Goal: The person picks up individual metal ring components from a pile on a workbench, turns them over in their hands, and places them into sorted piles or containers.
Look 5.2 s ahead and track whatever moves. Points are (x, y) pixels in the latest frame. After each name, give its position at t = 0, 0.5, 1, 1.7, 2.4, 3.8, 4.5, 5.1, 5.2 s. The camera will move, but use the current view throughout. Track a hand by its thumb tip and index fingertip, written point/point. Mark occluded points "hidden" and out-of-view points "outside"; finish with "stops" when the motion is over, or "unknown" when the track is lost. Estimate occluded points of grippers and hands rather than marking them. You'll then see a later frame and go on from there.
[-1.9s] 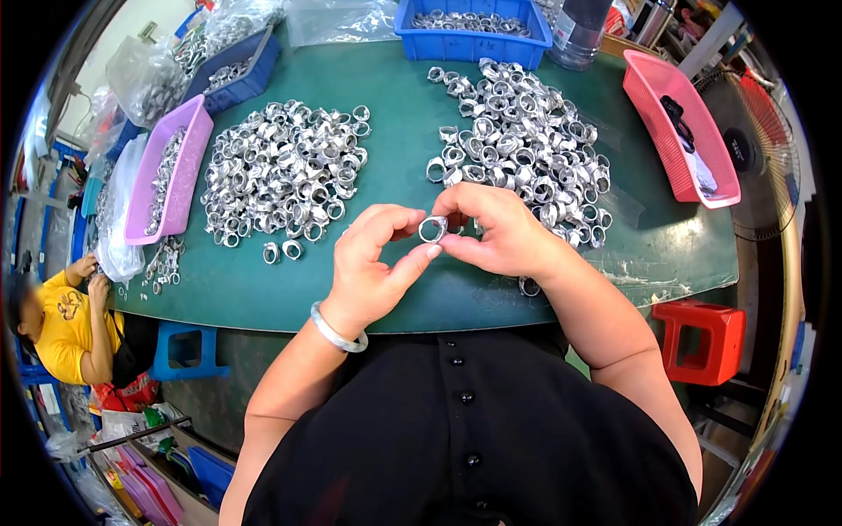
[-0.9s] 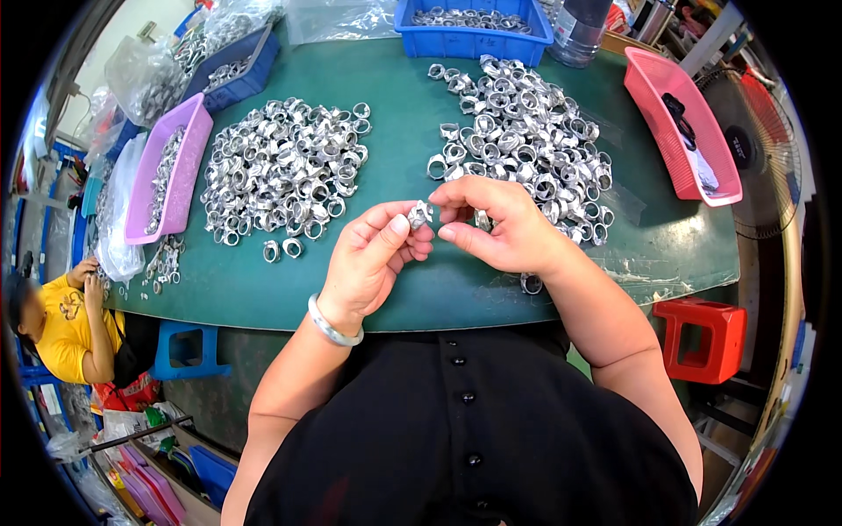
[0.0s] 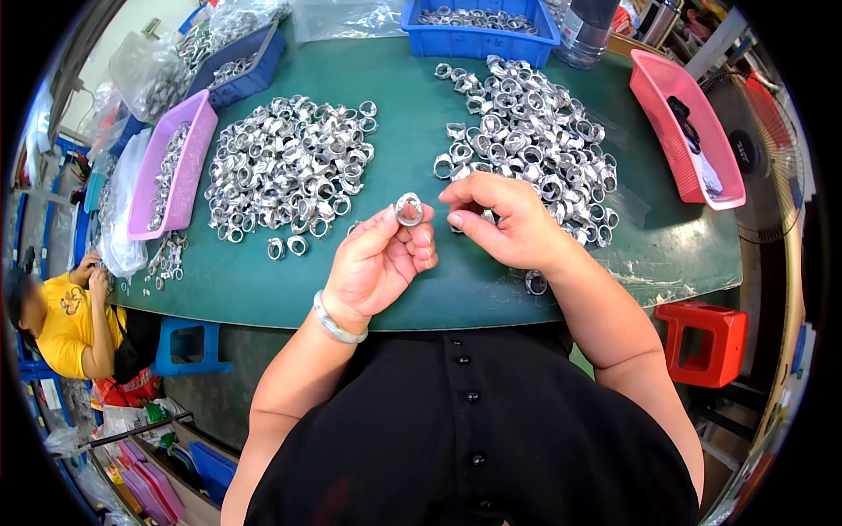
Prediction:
silver metal ring: (415, 212) (409, 209) (422, 223) (428, 226) (429, 221) (435, 217) (317, 165) hidden hidden
silver metal ring: (457, 225) (457, 225) (457, 225) (457, 225) (457, 225) (457, 225) (457, 225) (447, 208) (443, 211)
right hand: (454, 219)/(448, 201) (455, 218)/(448, 200) (450, 226)/(444, 209) (451, 226)/(444, 212) (452, 223)/(446, 210) (445, 229)/(439, 205) (477, 226)/(456, 207) (455, 227)/(453, 197) (453, 228)/(450, 198)

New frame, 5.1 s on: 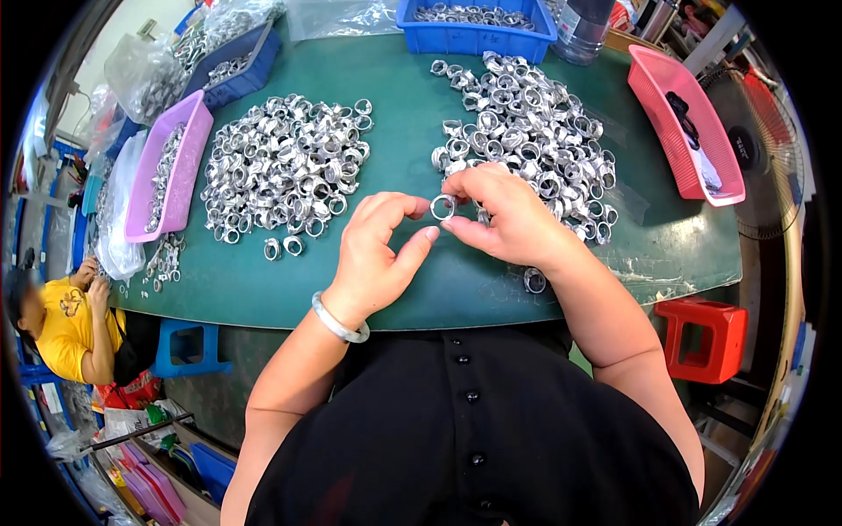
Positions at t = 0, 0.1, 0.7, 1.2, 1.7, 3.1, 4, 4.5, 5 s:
silver metal ring: (443, 206) (440, 209) (435, 214) (430, 211) (415, 207) (425, 218) (369, 178) hidden hidden
left hand: (427, 233)/(423, 212) (428, 233)/(423, 212) (436, 233)/(423, 204) (429, 229)/(425, 200) (396, 206)/(424, 195) (408, 221)/(436, 203) (376, 187)/(362, 167) (322, 153)/(307, 129) (449, 196)/(439, 168)
right hand: (452, 225)/(450, 195) (450, 226)/(447, 195) (450, 226)/(447, 205) (450, 224)/(444, 199) (464, 189)/(462, 168) (462, 193)/(461, 180) (486, 172)/(471, 159) (471, 192)/(462, 181) (471, 193)/(466, 188)

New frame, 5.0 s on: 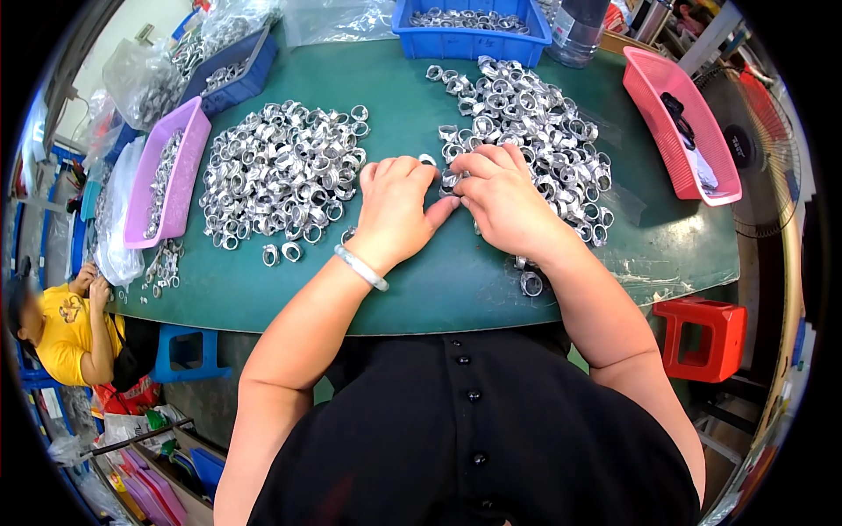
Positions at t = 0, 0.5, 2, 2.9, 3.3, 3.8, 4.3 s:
silver metal ring: (449, 183) (451, 193) (445, 186) (448, 184) (441, 191) (419, 181) (418, 182)
left hand: (444, 201)/(434, 174) (447, 216)/(440, 195) (442, 203)/(440, 173) (443, 204)/(448, 162) (444, 210)/(449, 173) (391, 171)/(433, 167) (393, 174)/(434, 167)
right hand: (466, 198)/(461, 193) (467, 199)/(460, 188) (457, 201)/(450, 164) (455, 201)/(450, 173) (452, 209)/(455, 172) (455, 202)/(453, 166) (457, 200)/(453, 170)

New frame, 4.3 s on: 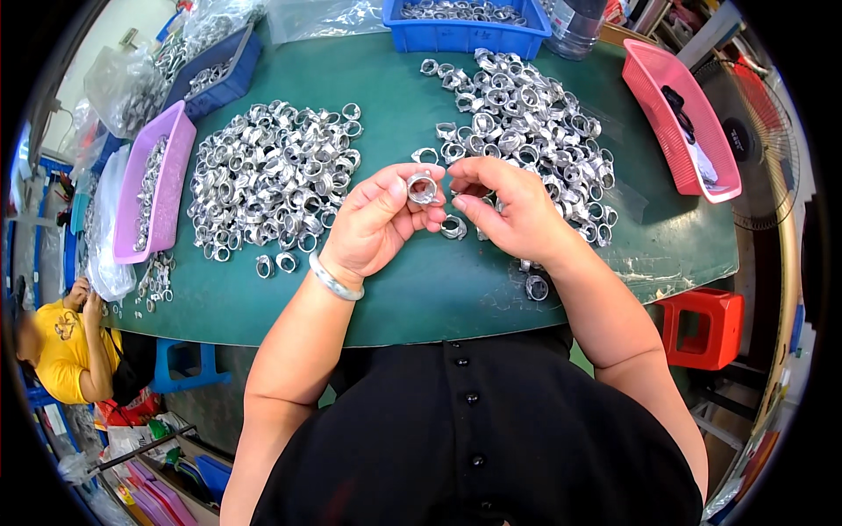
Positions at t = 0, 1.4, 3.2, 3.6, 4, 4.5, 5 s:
silver metal ring: (453, 227) (453, 227) (453, 227) (453, 227) (446, 206) (446, 200) (445, 195)
left hand: (393, 179)/(436, 169) (382, 170)/(427, 170) (430, 197)/(404, 171) (298, 144)/(278, 135) (425, 201)/(416, 168) (443, 218)/(437, 188) (437, 215)/(443, 174)
right hand: (460, 203)/(456, 172) (460, 206)/(455, 181) (458, 209)/(451, 189) (459, 242)/(463, 214) (455, 225)/(451, 198) (455, 215)/(449, 186) (459, 208)/(449, 162)

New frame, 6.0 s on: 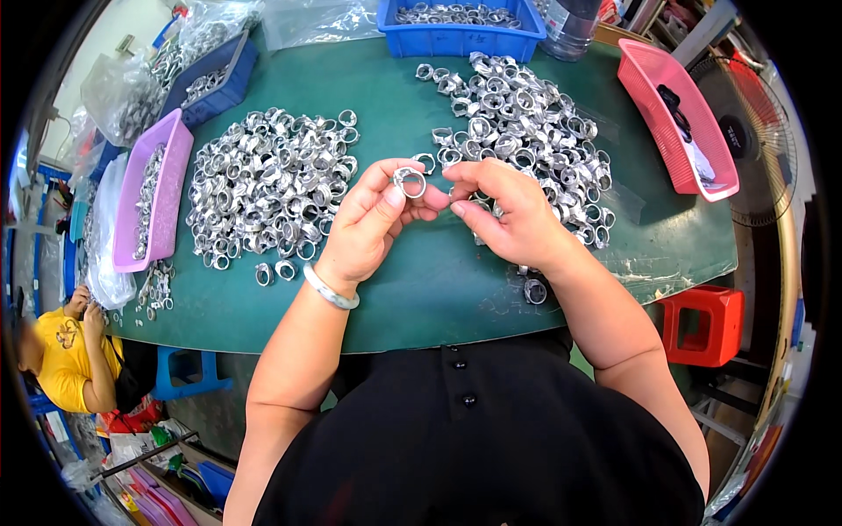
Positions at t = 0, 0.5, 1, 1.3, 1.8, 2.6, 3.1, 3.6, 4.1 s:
silver metal ring: (424, 162) (424, 162) (424, 162) (424, 162) (424, 162) (424, 162) (423, 166) (449, 181) (447, 188)

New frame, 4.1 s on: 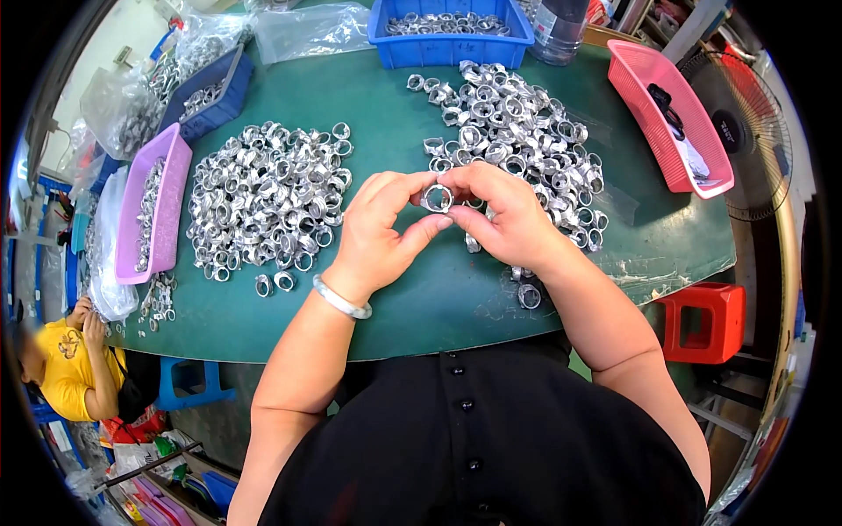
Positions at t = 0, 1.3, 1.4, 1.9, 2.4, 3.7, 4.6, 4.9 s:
left hand: (442, 222)/(435, 179) (429, 215)/(433, 177) (429, 214)/(434, 175) (424, 210)/(431, 170) (426, 213)/(433, 179) (440, 231)/(431, 193) (421, 211)/(412, 177) (297, 158)/(271, 148)

